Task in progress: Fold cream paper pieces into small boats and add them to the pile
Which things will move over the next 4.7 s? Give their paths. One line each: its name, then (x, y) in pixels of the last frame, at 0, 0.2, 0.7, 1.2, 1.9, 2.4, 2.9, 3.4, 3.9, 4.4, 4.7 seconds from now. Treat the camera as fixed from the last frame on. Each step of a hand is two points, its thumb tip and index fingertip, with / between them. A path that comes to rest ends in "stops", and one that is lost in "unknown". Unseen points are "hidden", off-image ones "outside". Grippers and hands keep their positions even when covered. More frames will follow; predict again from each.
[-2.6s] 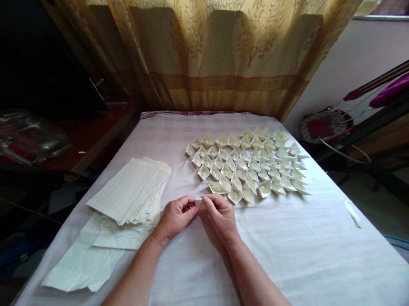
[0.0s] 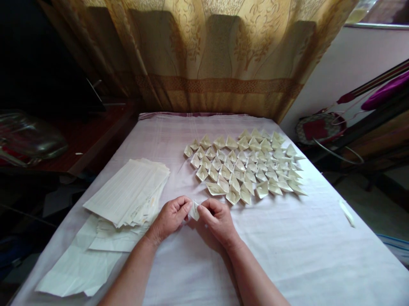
small cream folded paper boat: (194, 211) (193, 212) (196, 214) (197, 202) (194, 204) (195, 209) (195, 210) (196, 209) (195, 206) (196, 210) (196, 209)
left hand: (195, 203)/(191, 213) (195, 205)/(191, 213) (195, 208)/(195, 214) (196, 205)/(196, 208) (195, 206)/(189, 213) (194, 205)/(192, 213) (197, 207)/(194, 212) (196, 210)/(192, 214) (198, 212)/(196, 215) (197, 208)/(196, 212) (197, 208)/(194, 211)
right hand: (199, 206)/(202, 217) (199, 207)/(202, 218) (201, 206)/(200, 214) (197, 207)/(200, 214) (196, 214)/(201, 221) (197, 217)/(203, 223) (200, 208)/(203, 223) stops

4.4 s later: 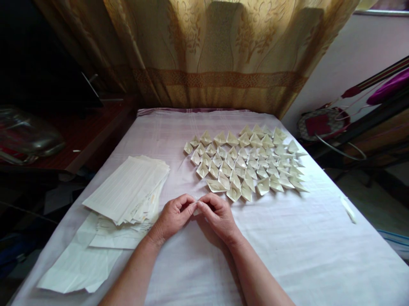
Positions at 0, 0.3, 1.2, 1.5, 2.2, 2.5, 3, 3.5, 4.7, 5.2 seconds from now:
small cream folded paper boat: (196, 207) (196, 207) (195, 206) (196, 201) (201, 220) (203, 221) (204, 220) (202, 218) (197, 212) (197, 211)
left hand: (198, 205)/(196, 210) (197, 205)/(195, 209) (192, 200)/(191, 205) (189, 194)/(188, 198) (190, 225)/(197, 223) (197, 227)/(200, 223) (199, 223)/(198, 226) (195, 224)/(200, 223) (190, 208)/(191, 211) (188, 206)/(189, 209)
right hand: (200, 203)/(199, 209) (200, 204)/(201, 208) (201, 202)/(201, 206) (206, 198)/(206, 203) (213, 217)/(210, 220) (214, 222)/(204, 219) (206, 227)/(209, 226) (203, 224)/(205, 222) (205, 209)/(207, 212) (205, 206)/(207, 211)

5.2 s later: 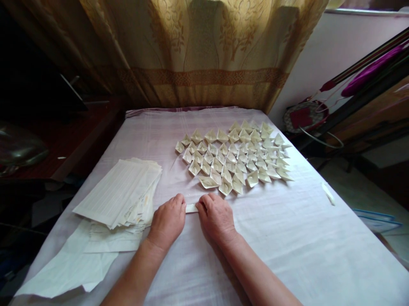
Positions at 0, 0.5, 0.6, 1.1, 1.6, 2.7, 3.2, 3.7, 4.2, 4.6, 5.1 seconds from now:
small cream folded paper boat: (191, 208) (192, 208) (192, 207) (192, 207) (192, 208) (194, 210) (194, 215) stops
left hand: (183, 204)/(183, 207) (185, 212)/(187, 206) (189, 221)/(193, 210) (187, 226)/(193, 211) (181, 228)/(186, 214) (182, 214)/(185, 213) (190, 219)/(190, 212) (190, 218)/(191, 215) (190, 219)/(192, 217) (192, 219)/(190, 222) (188, 218)/(190, 218)
right hand: (198, 202)/(201, 207) (199, 203)/(201, 207) (199, 202)/(201, 207) (197, 206)/(200, 207) (201, 206)/(202, 209) (201, 213)/(200, 206) (197, 217)/(199, 218) (196, 221)/(189, 219) (194, 219)/(193, 221) (194, 220)/(194, 221) (193, 221)/(193, 213)

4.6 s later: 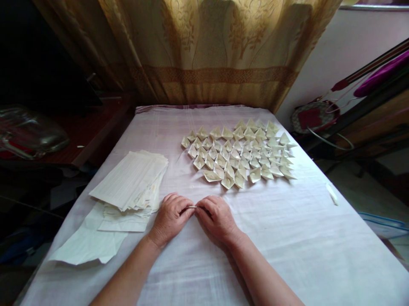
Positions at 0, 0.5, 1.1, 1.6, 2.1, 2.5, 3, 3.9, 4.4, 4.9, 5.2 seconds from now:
small cream folded paper boat: (194, 207) (195, 207) (196, 205) (196, 204) (196, 203) (194, 205) (194, 206) (195, 199) stops
left hand: (194, 209)/(193, 210) (192, 207)/(193, 208) (192, 206)/(192, 208) (191, 204)/(191, 204) (192, 203)/(191, 203) (191, 203)/(190, 200) (186, 205)/(192, 203) (191, 206)/(195, 198) (190, 205)/(192, 200) (191, 204)/(191, 198) (191, 205)/(191, 195)
right hand: (196, 209)/(197, 210) (196, 210)/(196, 203) (196, 208)/(198, 198) (197, 207)/(205, 217) (198, 204)/(205, 217) (200, 202)/(201, 216) (205, 197)/(206, 215) (196, 204)/(198, 209) stops

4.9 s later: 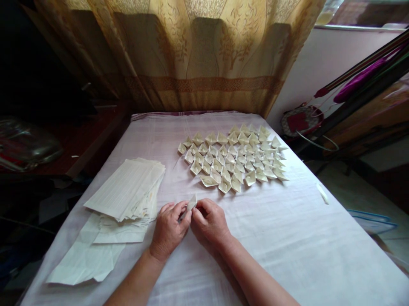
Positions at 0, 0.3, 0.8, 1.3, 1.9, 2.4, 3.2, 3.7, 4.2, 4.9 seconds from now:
right hand: (197, 210)/(195, 213) (197, 207)/(194, 213) (196, 206)/(192, 208) (195, 206)/(193, 213) (196, 208)/(191, 210) (202, 211)/(199, 192) (203, 216)/(202, 218) (202, 215)/(200, 211) (201, 211)/(202, 220) (201, 209)/(197, 215)

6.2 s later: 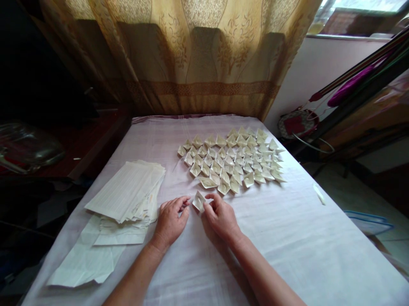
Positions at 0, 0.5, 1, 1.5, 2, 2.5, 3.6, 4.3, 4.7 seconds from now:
small cream folded paper boat: (200, 202) (197, 198) (179, 160) stops
left hand: (185, 208)/(190, 199) (179, 202)/(184, 197) (173, 197)/(178, 192) (173, 198)/(178, 193) (174, 198)/(179, 193) (148, 197)/(146, 187) (133, 204)/(137, 198) (120, 204)/(115, 212) (118, 198)/(117, 205)
right hand: (206, 203)/(204, 200) (202, 207)/(198, 208) (182, 166)/(183, 171) (180, 165)/(181, 167) (195, 196)/(193, 201) (201, 200)/(197, 202) (200, 202)/(196, 202) (157, 204)/(150, 199) (155, 195)/(147, 188)

